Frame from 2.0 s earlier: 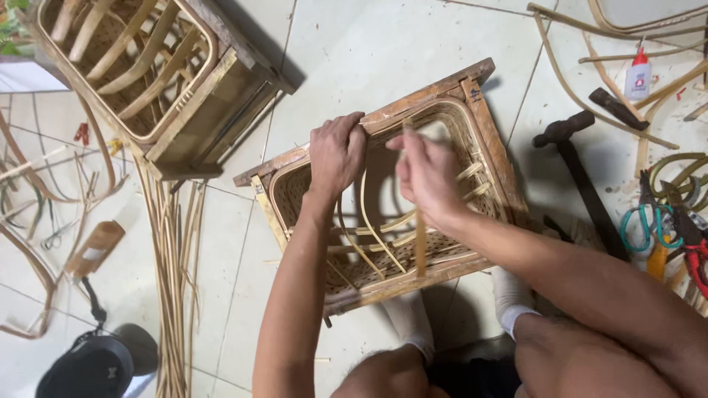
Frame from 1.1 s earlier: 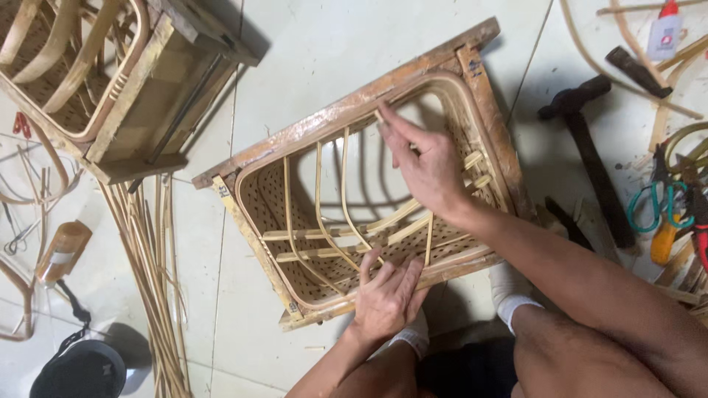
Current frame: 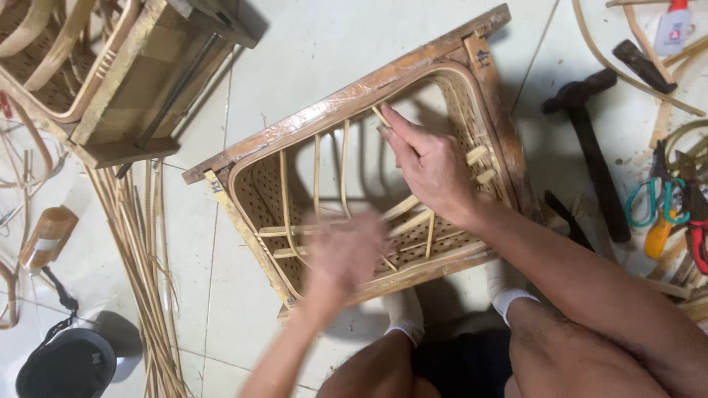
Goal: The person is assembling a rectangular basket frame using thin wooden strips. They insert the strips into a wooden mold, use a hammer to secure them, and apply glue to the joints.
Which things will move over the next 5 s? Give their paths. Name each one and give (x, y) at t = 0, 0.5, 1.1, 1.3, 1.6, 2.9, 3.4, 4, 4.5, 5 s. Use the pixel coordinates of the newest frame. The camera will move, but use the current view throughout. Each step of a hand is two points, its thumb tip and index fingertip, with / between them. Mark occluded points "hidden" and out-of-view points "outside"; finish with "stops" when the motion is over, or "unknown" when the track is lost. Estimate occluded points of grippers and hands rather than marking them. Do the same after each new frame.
rectangular wooden mold with woven basket and thin ribs: (360, 180) (369, 181) (374, 178) (367, 183) (369, 180) (367, 172) (366, 185) (364, 186) (345, 177) (342, 185)
dark ball-peen hammer: (592, 148) (592, 148) (592, 148) (592, 148) (592, 148) (657, 131) (447, 249) (449, 254) (655, 148) (583, 149)
thin bent bamboo strip: (428, 188) (429, 182) (428, 179) (428, 180) (412, 175) stops
left hand: (381, 235)/(384, 211) (358, 110)/(347, 76) (357, 106)/(349, 76) (351, 135)/(342, 97) (423, 281)/(408, 241) (397, 289)/(378, 262) (383, 295)/(371, 274) (384, 292)/(370, 272) (406, 258)/(397, 230) (406, 267)/(395, 243)
right hand: (390, 130)/(386, 105) (391, 133)/(386, 107) (384, 129)/(379, 107) (385, 125)/(394, 78) (449, 266)/(441, 228) (615, 171)/(623, 176) (435, 259)/(454, 261) (433, 266)/(459, 259) (610, 129)/(621, 151) (542, 122)/(549, 139)

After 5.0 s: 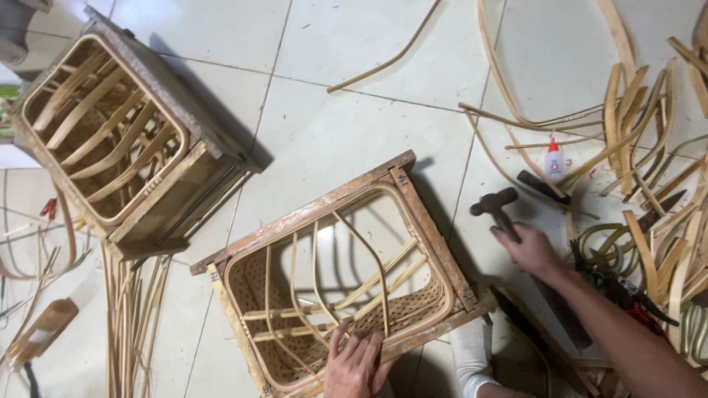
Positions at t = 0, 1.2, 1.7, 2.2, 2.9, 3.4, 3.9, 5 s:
rectangular wooden mold with woven basket and thin ribs: (335, 282) hidden hidden hidden (356, 274) (369, 278) (361, 279) (360, 283)
dark ball-peen hammer: (529, 254) (490, 222) stops
short bent bamboo strip: hidden hidden (641, 102) (592, 185) (487, 231) (400, 269) (394, 275) (393, 277)
bent bamboo strip with dark side: hidden hidden hidden (569, 195) (551, 170) stops
right hand: (496, 234)/(506, 247) (608, 159)/(596, 141) (629, 148)/(634, 142) (606, 193)/(609, 187) (567, 170)/(572, 168) (375, 252)/(368, 227) (366, 261)/(360, 237) (362, 258)/(358, 233)

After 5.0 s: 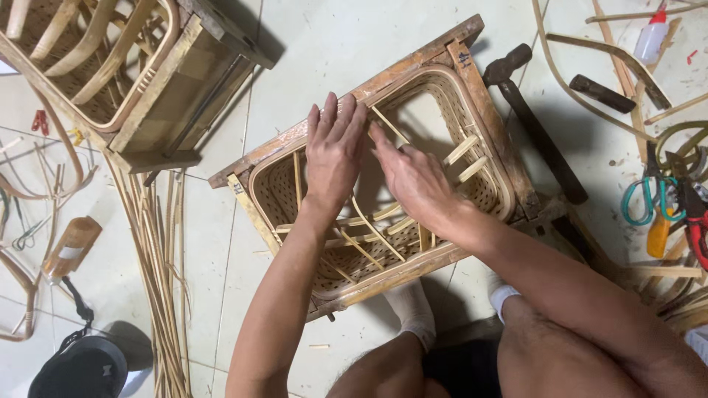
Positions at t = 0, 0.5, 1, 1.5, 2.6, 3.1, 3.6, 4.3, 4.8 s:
rectangular wooden mold with woven basket and thin ribs: (376, 182) (376, 186) (370, 169) (325, 158) hidden hidden (326, 155) (371, 173) (381, 177)
short bent bamboo strip: (412, 177) (409, 184) (394, 164) (521, 123) (541, 45) stops
wider yellow bent bamboo strip: hidden hidden hidden outside outside outside outside (547, 115) (431, 165)
left hand: (361, 131)/(362, 104) (362, 154)/(362, 130) (427, 253)/(410, 229) (389, 250)/(376, 226) unknown
right hand: (382, 151)/(377, 122) (394, 159)/(378, 121) (389, 148)/(375, 111) (540, 97)/(561, 50) outside outside (688, 84)/(685, 96) (582, 96)/(587, 89) (410, 125)/(404, 99)

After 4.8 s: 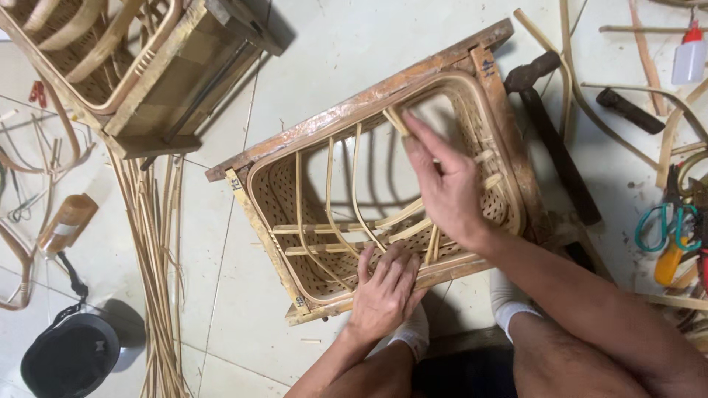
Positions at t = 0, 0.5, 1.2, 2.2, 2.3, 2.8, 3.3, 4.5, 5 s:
rectangular wooden mold with woven basket and thin ribs: (382, 186) (379, 193) (376, 200) (377, 194) (381, 188) (376, 189) (373, 203) (379, 201) (381, 202)
dark ball-peen hammer: (553, 138) (553, 138) (553, 138) (553, 138) (553, 138) (553, 138) (553, 138) (537, 146) (525, 250)
wider yellow bent bamboo strip: (434, 179) (427, 186) (422, 197) (416, 195) (418, 187) (416, 183) (420, 196) stops
left hand: (424, 287)/(414, 257) (420, 291)/(414, 262) (382, 209)/(373, 176) (360, 144)/(364, 122) (365, 200)/(382, 192) (423, 282)/(412, 256) (419, 286)/(412, 259) (372, 307)/(343, 297) (373, 305)/(346, 294)
right hand: (414, 137)/(410, 110) (412, 150)/(408, 121) (391, 161)/(386, 135) (389, 153)/(379, 115) (385, 153)/(376, 123) (393, 155)/(397, 121) (397, 179)/(396, 139) (513, 140)/(525, 136) (528, 262)/(539, 278)

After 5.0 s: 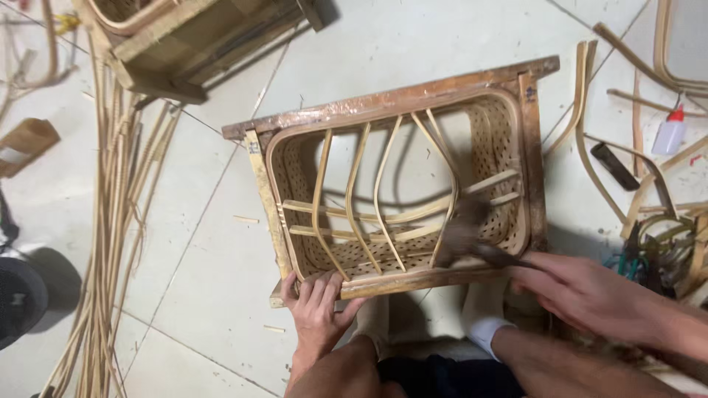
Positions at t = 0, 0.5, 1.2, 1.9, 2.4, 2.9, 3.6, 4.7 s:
rectangular wooden mold with woven basket and thin ribs: (393, 188) (399, 185) (395, 191) (392, 181) (366, 177) (379, 186) (396, 186) (422, 204)
dark ball-peen hammer: (514, 262) (484, 231) (480, 273) (476, 288) (588, 290) (594, 235) (577, 194) (448, 131)
left hand: (364, 290)/(339, 274) (367, 292)/(342, 274) (367, 291)/(342, 274) (337, 297)/(361, 272) (281, 274)/(268, 253) (273, 255)/(268, 245) (388, 65)/(363, 102) (325, 85)/(314, 127)
right hand: (527, 271)/(532, 289) (480, 255)/(486, 243) (473, 279)/(477, 279) (456, 309)/(451, 280) (558, 292)/(567, 265) (564, 221)/(566, 190) (558, 197)/(566, 170) (431, 143)/(415, 100)

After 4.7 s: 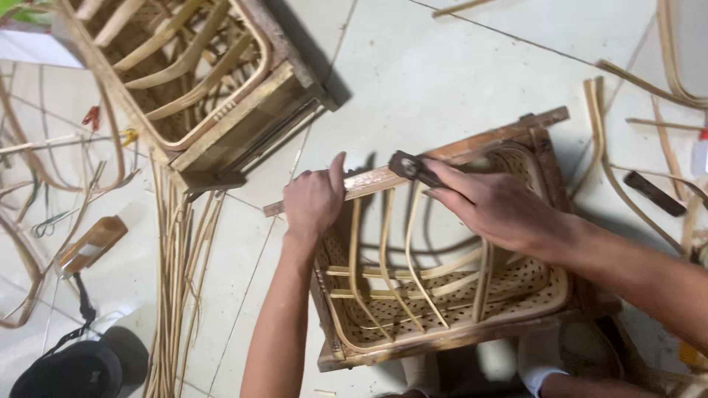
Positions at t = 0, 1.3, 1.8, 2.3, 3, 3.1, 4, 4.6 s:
rectangular wooden mold with woven basket and thin ribs: (440, 252) (451, 228) (433, 234) (435, 224) (434, 235) (430, 232) (410, 240) (387, 228)
dark ball-peen hammer: (454, 188) (336, 257) (345, 291) (363, 330) (336, 278) (340, 297) (522, 189) (605, 258)
left hand: (340, 154)/(333, 188) (318, 311)/(319, 293) (330, 318)/(318, 294) (303, 319)/(313, 300) (333, 304)/(318, 294) (338, 299)/(323, 293) (365, 123)/(352, 157) (341, 225)/(344, 222)
right hand: (439, 202)/(420, 164) (315, 278)/(301, 244) (335, 306)/(315, 277) (364, 354)/(336, 319) (315, 296)/(300, 261) (326, 305)/(307, 273) (504, 200)/(489, 169) (572, 247)/(569, 213)

